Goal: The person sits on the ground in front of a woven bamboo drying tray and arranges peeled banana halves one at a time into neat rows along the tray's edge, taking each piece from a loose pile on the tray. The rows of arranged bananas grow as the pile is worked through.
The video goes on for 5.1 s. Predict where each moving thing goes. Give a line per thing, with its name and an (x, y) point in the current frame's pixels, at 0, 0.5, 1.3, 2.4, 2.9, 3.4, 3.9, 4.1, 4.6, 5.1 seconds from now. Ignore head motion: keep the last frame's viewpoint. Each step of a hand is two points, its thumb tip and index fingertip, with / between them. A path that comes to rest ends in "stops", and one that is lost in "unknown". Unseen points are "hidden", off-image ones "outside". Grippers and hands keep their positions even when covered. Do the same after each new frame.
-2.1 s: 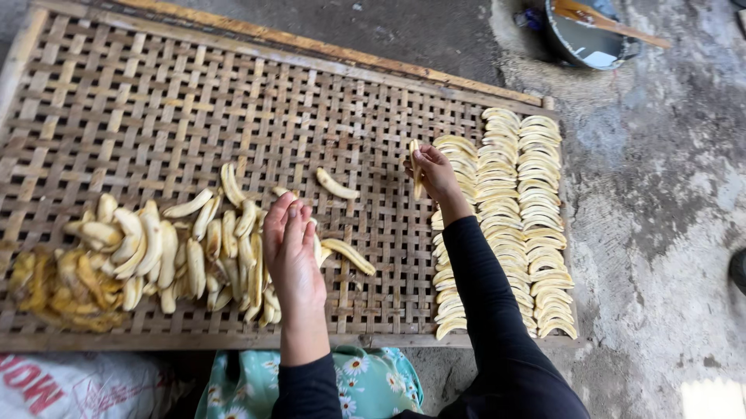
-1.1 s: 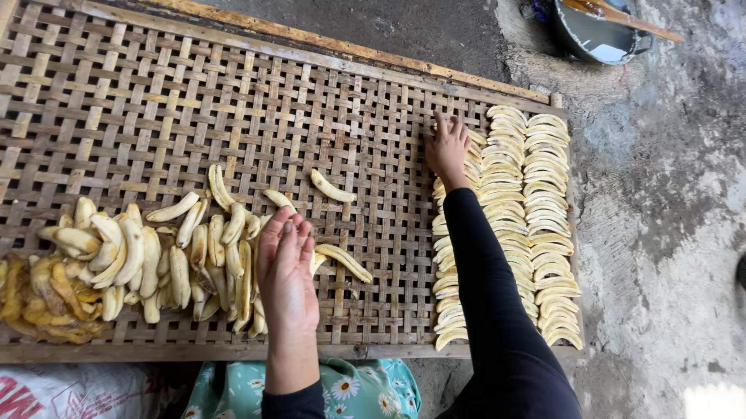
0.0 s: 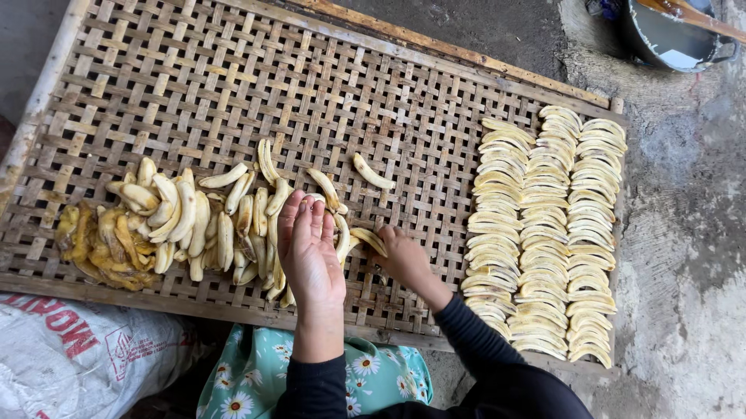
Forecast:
peeled banana half: (369, 239) (476, 134) (510, 114) (510, 114) (510, 114) (510, 114) (510, 114) (510, 114) hidden hidden
peeled banana half: hidden hidden (343, 246) (389, 219) (507, 102) (505, 105) (516, 106) (516, 106) hidden hidden
peeled banana half: hidden hidden hidden hidden (392, 217) (392, 217) (380, 215) (374, 211) (474, 100) (509, 103)
left hand: (303, 209)/(298, 194) (306, 208)/(302, 194) (256, 237)/(235, 230) (272, 222)/(261, 215) (269, 221)/(260, 215) (277, 221)/(267, 214) (341, 209)/(348, 187) (335, 210)/(342, 189) (331, 213)/(337, 192) (331, 213)/(337, 194)
right hand: (375, 259)/(383, 233) (488, 133)/(484, 132) (366, 231)/(350, 226) (390, 224)/(373, 209) (504, 99)/(501, 94) (512, 106)/(505, 101) (385, 226)/(383, 207) (379, 226)/(377, 208) (493, 101)/(490, 97) (526, 99)/(526, 98)

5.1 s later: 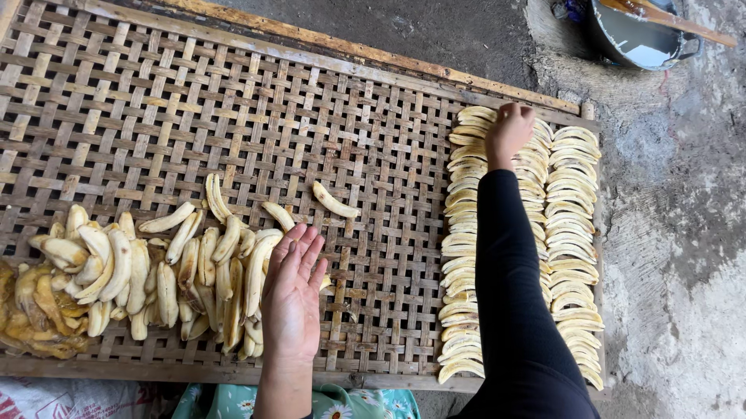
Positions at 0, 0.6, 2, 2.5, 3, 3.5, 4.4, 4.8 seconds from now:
left hand: (292, 250)/(299, 226) (297, 252)/(306, 227) (292, 253)/(304, 228) (282, 253)/(296, 229) (260, 256)/(272, 234) (198, 296)/(184, 282) (218, 277)/(209, 264) (230, 268)/(220, 254)
right hand: (498, 106)/(498, 106) (453, 110)/(472, 89) (437, 132)/(461, 113) (396, 144)/(387, 144) (497, 113)/(488, 100) (340, 190)/(335, 178) (490, 94)/(488, 87) (484, 110)/(480, 106)

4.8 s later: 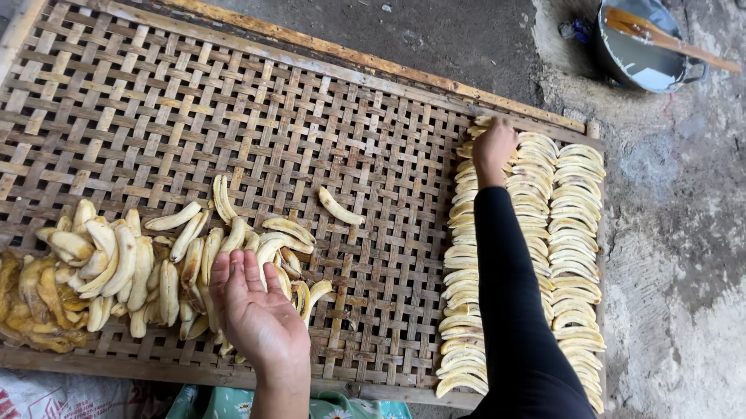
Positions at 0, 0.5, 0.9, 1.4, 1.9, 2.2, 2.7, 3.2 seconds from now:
curved peeled banana half: (339, 209) (331, 201) (300, 209) (284, 224) (304, 217) (358, 274) (343, 411) (368, 353)
peeled banana half: (289, 228) (289, 228) (289, 228) (295, 241) (314, 233) (340, 269) outside (399, 376)
left hand: (231, 269)/(222, 255) (237, 273)/(226, 260) (230, 270)/(213, 260) (196, 289)/(180, 278) (158, 297)/(148, 281) (325, 246)/(316, 231) (396, 279)/(400, 275) (388, 289)/(378, 279)
right hand: (490, 125)/(486, 121) (338, 216)/(334, 180) (306, 214)/(312, 180) (302, 228)/(294, 187) (325, 203)/(321, 174) (376, 220)/(364, 205) (407, 299)/(409, 272) (406, 322)/(401, 312)

